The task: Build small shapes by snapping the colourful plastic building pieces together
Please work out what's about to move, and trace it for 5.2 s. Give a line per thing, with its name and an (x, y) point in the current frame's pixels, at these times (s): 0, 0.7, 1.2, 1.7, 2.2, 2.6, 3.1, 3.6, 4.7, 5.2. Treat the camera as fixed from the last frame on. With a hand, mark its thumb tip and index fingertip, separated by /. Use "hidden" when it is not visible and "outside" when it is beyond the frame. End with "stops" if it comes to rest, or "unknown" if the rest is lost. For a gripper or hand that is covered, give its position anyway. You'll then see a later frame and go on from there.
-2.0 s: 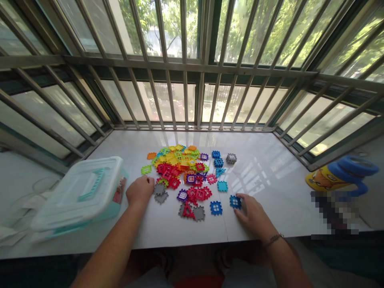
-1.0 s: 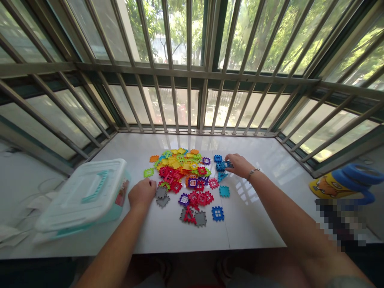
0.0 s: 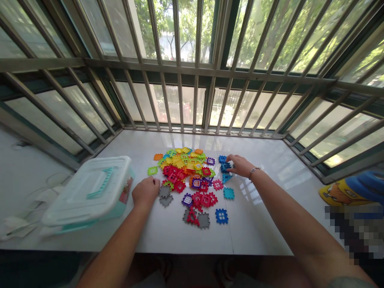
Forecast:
blue square window piece: (222, 216) (222, 216) (222, 216) (221, 216) (222, 220) (222, 222) (221, 222) (230, 182) (244, 176) (252, 194)
right hand: (228, 170)/(226, 163) (231, 167)/(230, 164) (229, 206)/(229, 205) (221, 224)/(222, 208) (223, 221)/(226, 209) (228, 232)/(217, 218) (227, 232)/(220, 213) (232, 189)/(230, 173) (242, 179)/(244, 170) (245, 176)/(248, 172)

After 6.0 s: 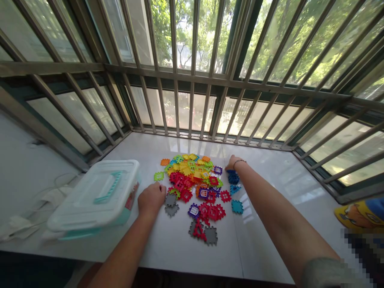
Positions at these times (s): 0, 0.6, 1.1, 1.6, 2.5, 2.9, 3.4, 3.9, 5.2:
blue square window piece: (262, 208) (262, 208) (262, 208) (262, 208) (261, 207) (257, 180) (233, 164) (231, 166) (231, 167)
right hand: (224, 170)/(230, 159) (230, 174)/(224, 160) (231, 173)/(224, 161) (239, 165)/(237, 159) (263, 216)/(258, 198) (256, 186)/(254, 172) (233, 168)/(228, 156) (233, 170)/(228, 158) (249, 222)/(249, 208)

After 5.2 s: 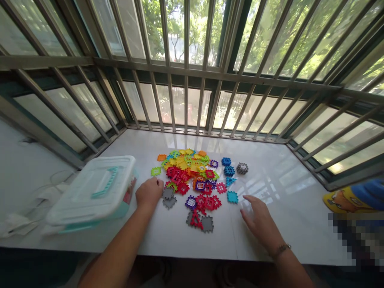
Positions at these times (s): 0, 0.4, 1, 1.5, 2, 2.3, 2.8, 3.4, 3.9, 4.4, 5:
red square building piece: (209, 203) (209, 203) (209, 203) (209, 203) (209, 203) (209, 203) (209, 203) (209, 203) (211, 207) (216, 210) (216, 210)
left hand: (158, 181)/(157, 185) (158, 181)/(157, 185) (160, 183)/(160, 190) (165, 189)/(164, 197) (163, 197)/(160, 208) (163, 199)/(159, 210) (166, 191)/(163, 195) (213, 227)/(216, 223) (209, 221)/(212, 217) (208, 226)/(216, 222) (211, 226)/(215, 213)
right hand: (242, 210)/(243, 198) (257, 227)/(257, 219) (250, 228)/(249, 222) (217, 257)/(213, 249) (219, 247)/(216, 249) (220, 242)/(216, 241) (221, 238)/(216, 235) (215, 213)/(212, 206) (217, 212)/(216, 211) (216, 212)/(216, 207) (216, 215)/(216, 208)

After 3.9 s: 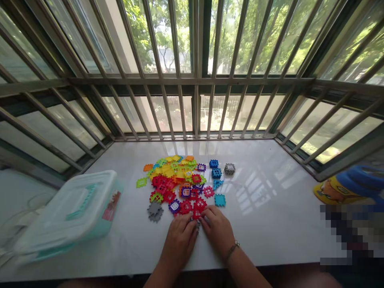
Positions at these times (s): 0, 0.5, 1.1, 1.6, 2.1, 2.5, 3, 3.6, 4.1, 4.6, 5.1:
red square building piece: (197, 213) (202, 216) (202, 216) (202, 215) (206, 213) (232, 189) (232, 181) stops
left hand: (193, 229)/(197, 224) (192, 235)/(202, 229) (197, 234)/(200, 219) (197, 236)/(200, 222) (196, 233)/(202, 221) (192, 231)/(202, 223) (195, 231)/(200, 222) (201, 236)/(195, 216) (198, 232)/(193, 216) stops
right hand: (204, 218)/(202, 217) (202, 219)/(201, 213) (202, 221)/(201, 214) (204, 220)/(202, 214) (209, 215)/(204, 215) (233, 190)/(236, 185) (234, 187)/(233, 184) (233, 188)/(232, 183) (234, 188)/(232, 183) (234, 188)/(232, 184) (228, 185)/(230, 178)

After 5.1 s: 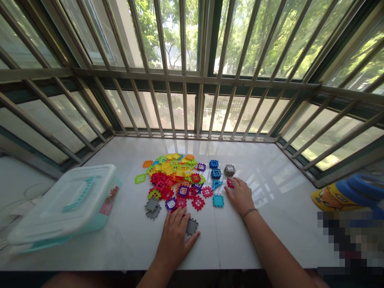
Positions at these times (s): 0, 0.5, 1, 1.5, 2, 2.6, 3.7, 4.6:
red square building piece: (231, 183) (228, 179) stops
left hand: (195, 230)/(191, 216) (194, 230)/(191, 216) (194, 230)/(191, 216) (193, 230)/(191, 216) (194, 230)/(191, 216) (194, 231)/(191, 217) (178, 229)/(185, 235) (192, 231)/(193, 233)
right hand: (227, 186)/(229, 179) (222, 181)/(226, 175) (224, 177)/(225, 172) (226, 177)/(225, 172) (232, 182)/(227, 176) stops

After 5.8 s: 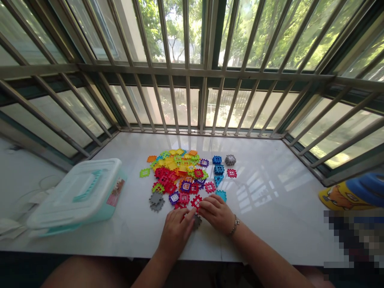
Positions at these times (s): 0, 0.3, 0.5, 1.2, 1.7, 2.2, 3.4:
red square building piece: (197, 202) (194, 211) (191, 215) (190, 217) (224, 182) (247, 178) (233, 171)
left hand: (190, 219)/(196, 209) (190, 220)/(195, 217) (189, 221)/(193, 220) (188, 221)/(187, 211) (190, 219)/(191, 216) stops
right hand: (200, 212)/(197, 213) (195, 220)/(195, 218) (196, 219)/(196, 217) (194, 221)/(190, 211) (223, 187)/(227, 175) (247, 182)/(251, 175) (229, 174)/(237, 169)

